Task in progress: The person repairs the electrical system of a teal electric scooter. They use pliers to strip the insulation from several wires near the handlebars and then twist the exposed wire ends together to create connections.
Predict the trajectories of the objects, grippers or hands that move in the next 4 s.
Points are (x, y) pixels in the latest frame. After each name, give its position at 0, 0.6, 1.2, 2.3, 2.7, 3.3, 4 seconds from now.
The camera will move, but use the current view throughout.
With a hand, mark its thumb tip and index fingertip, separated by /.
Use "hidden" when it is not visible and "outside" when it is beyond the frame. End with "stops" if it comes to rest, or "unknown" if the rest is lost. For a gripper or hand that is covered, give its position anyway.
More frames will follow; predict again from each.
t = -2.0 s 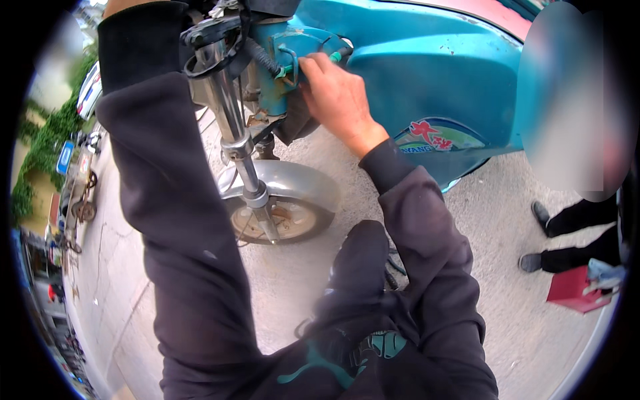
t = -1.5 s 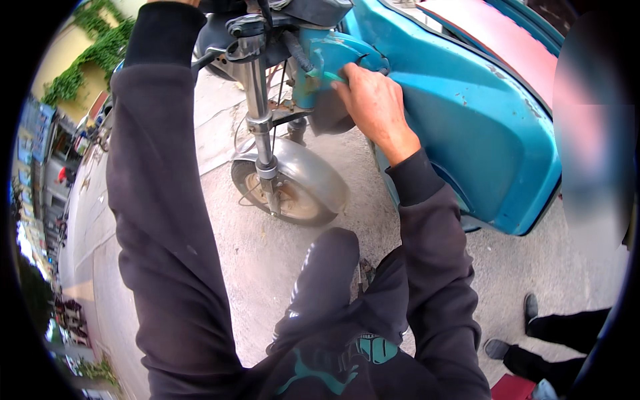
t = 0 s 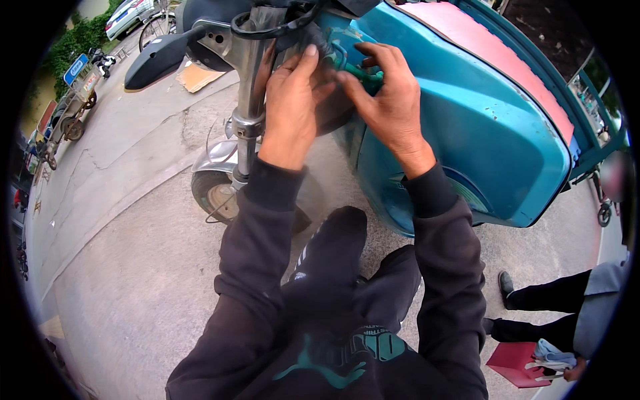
green electrical tape: (358, 73) (350, 55) (348, 46) (341, 49) (380, 71) (332, 67) (327, 74)
black wiring harness: (328, 52) (330, 38) (328, 40) hidden hidden (292, 37) (282, 51)
left hand: (312, 49)/(319, 50) (332, 55)/(328, 46) (320, 47)/(318, 45) (265, 31)/(272, 27) (302, 34)/(307, 38) (297, 31)/(308, 46) (280, 52)/(287, 52)
right hand: (347, 72)/(360, 53) (350, 45)/(350, 45) (348, 46)/(348, 44) (281, 39)/(285, 39) (322, 49)/(328, 44) (352, 82)/(356, 73) (354, 87)/(355, 81)

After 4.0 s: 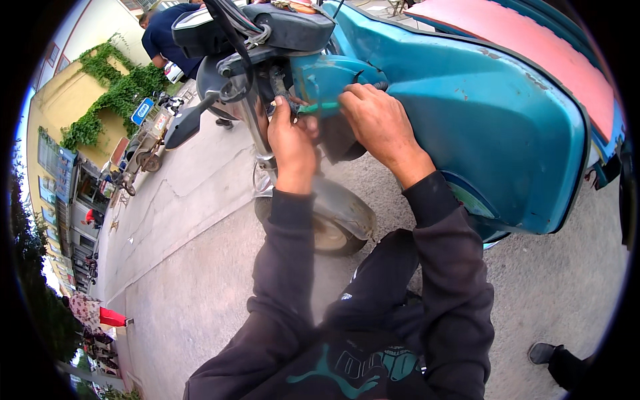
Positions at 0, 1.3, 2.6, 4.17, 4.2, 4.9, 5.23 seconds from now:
green electrical tape: (322, 106) (330, 100) (331, 99) hidden hidden (352, 91) (349, 89)
black wiring harness: (285, 95) (300, 88) (303, 97) (300, 88) (300, 88) (296, 84) (298, 72)
left hand: (276, 99)/(286, 96) (310, 91)/(311, 90) (283, 76)/(306, 84) (304, 97)/(317, 91) (304, 96)/(317, 91) (299, 92)/(312, 90) (299, 78)/(312, 82)
right hand: (349, 111)/(348, 105) (338, 107)/(338, 98) (346, 105)/(342, 95) (329, 84)/(328, 81) (330, 82)/(327, 78) (379, 104)/(374, 102) (368, 95)/(364, 91)

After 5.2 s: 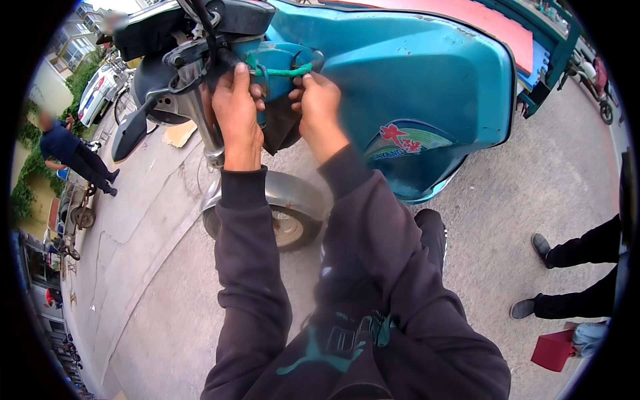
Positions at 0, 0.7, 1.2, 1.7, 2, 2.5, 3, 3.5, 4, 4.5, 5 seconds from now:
green electrical tape: (285, 72) (284, 76) (284, 80) (280, 82) (280, 82) (299, 80) (289, 78) (287, 78) (305, 85) (288, 83) (315, 85)
black wiring harness: (235, 62) (237, 66) (248, 76) (255, 80) (257, 78) (261, 76) (256, 74) (259, 75) (253, 77) (256, 79) (251, 77)
left hand: (240, 65)/(251, 69) (242, 72)/(253, 73) (305, 100)/(300, 93) (295, 74)/(302, 66) (295, 76)/(301, 70) (311, 84)/(305, 72) (292, 73)/(286, 68) (300, 73)/(306, 72) (308, 92)/(303, 77) (287, 82)/(285, 77) (295, 82)/(298, 73)
right hand: (304, 74)/(298, 72) (311, 80)/(310, 77) (313, 68)/(312, 67) (304, 72)/(315, 70) (314, 60)/(318, 60) (308, 98)/(303, 100) (299, 69)/(303, 67) (316, 70)/(319, 68) (300, 105)/(294, 106) (302, 73)/(305, 69) (327, 94)/(317, 89)

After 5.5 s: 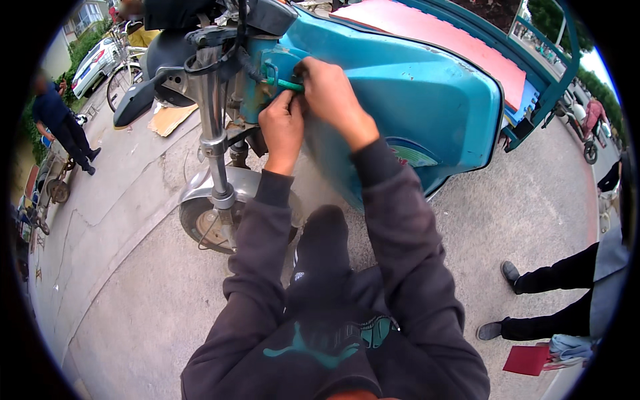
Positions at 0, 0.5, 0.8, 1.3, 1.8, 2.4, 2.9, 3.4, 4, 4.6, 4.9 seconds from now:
green electrical tape: (290, 86) (284, 86) (304, 92) (306, 111) (284, 90) (304, 66) (309, 128) (279, 90) (288, 73) (303, 134) (276, 146)
black wiring harness: (258, 76) (254, 77) (251, 78) (254, 78) (253, 80) (253, 69) (254, 75) (249, 79) (266, 74) (253, 85) (240, 89)
left hand: (297, 97)/(297, 91) (290, 90)/(289, 88) (292, 84)/(295, 83) (309, 104)/(311, 98) (283, 91)/(284, 95) (278, 82)/(292, 92) (309, 97)/(312, 94) (282, 95)/(280, 96) (287, 74)/(288, 73) (291, 94)/(292, 89) (293, 110)/(294, 106)
right hand: (307, 72)/(301, 69) (296, 74)/(297, 66) (317, 102)/(316, 98) (319, 155)/(310, 148) (291, 86)/(291, 79) (315, 47)/(308, 50) (306, 195)/(294, 187) (282, 83)/(292, 81) (299, 65)/(297, 58) (322, 151)/(320, 140) (298, 164)/(294, 156)

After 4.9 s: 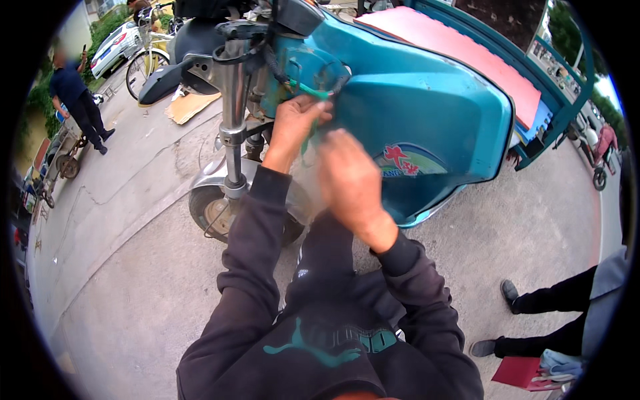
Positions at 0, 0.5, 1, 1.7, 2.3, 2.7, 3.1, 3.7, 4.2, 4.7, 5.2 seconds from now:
green electrical tape: (310, 135) (332, 89) (337, 74) (333, 150) (315, 91) (330, 93) (319, 130) (372, 123) (318, 85) (316, 94) (320, 80)
black wiring harness: (281, 77) (310, 76) (312, 66) (311, 74) (301, 80) (307, 78) (309, 74) (308, 68) (294, 71) (297, 75) (297, 66)
left hand: (329, 105)/(331, 102) (321, 93)/(326, 99) (344, 86)/(342, 90) (347, 97)/(351, 98) (323, 97)/(329, 100) (322, 103)/(323, 111) (315, 114)/(316, 110) (338, 79)/(350, 86) (329, 99)/(338, 103) (312, 101)/(314, 109) (311, 119)/(313, 113)
right hand: (329, 156)/(326, 147) (329, 84)/(339, 86) (346, 56)/(342, 64) (336, 193)/(318, 162) (319, 84)/(334, 86) (330, 86)/(337, 90) (325, 77)/(325, 77) (451, 127)/(432, 103) (339, 102)/(336, 92) (321, 87)/(328, 93) (331, 68)/(333, 61)

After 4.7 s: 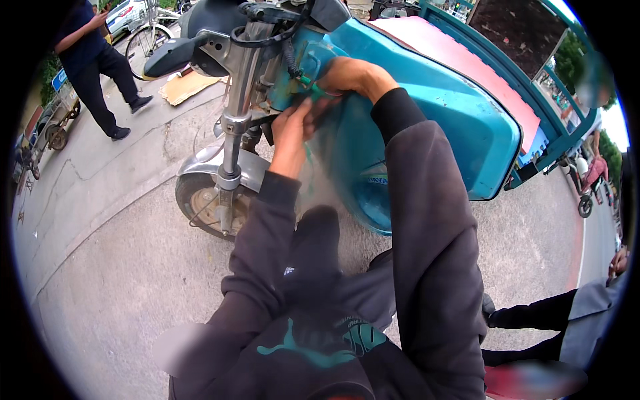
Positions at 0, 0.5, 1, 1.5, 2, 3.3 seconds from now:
green electrical tape: (313, 92) (319, 79) (346, 62) (311, 163) (325, 105) (336, 77)
left hand: (307, 100)/(308, 108) (306, 118)/(308, 112) (342, 90)/(343, 83) (322, 90)/(333, 88) (323, 90)/(332, 90) (333, 94)/(331, 89)
right hand: (319, 86)/(325, 93) (333, 68)/(335, 61) (402, 47)/(394, 34) (309, 253)/(297, 239) (335, 69)/(333, 65) (356, 63)/(365, 62)

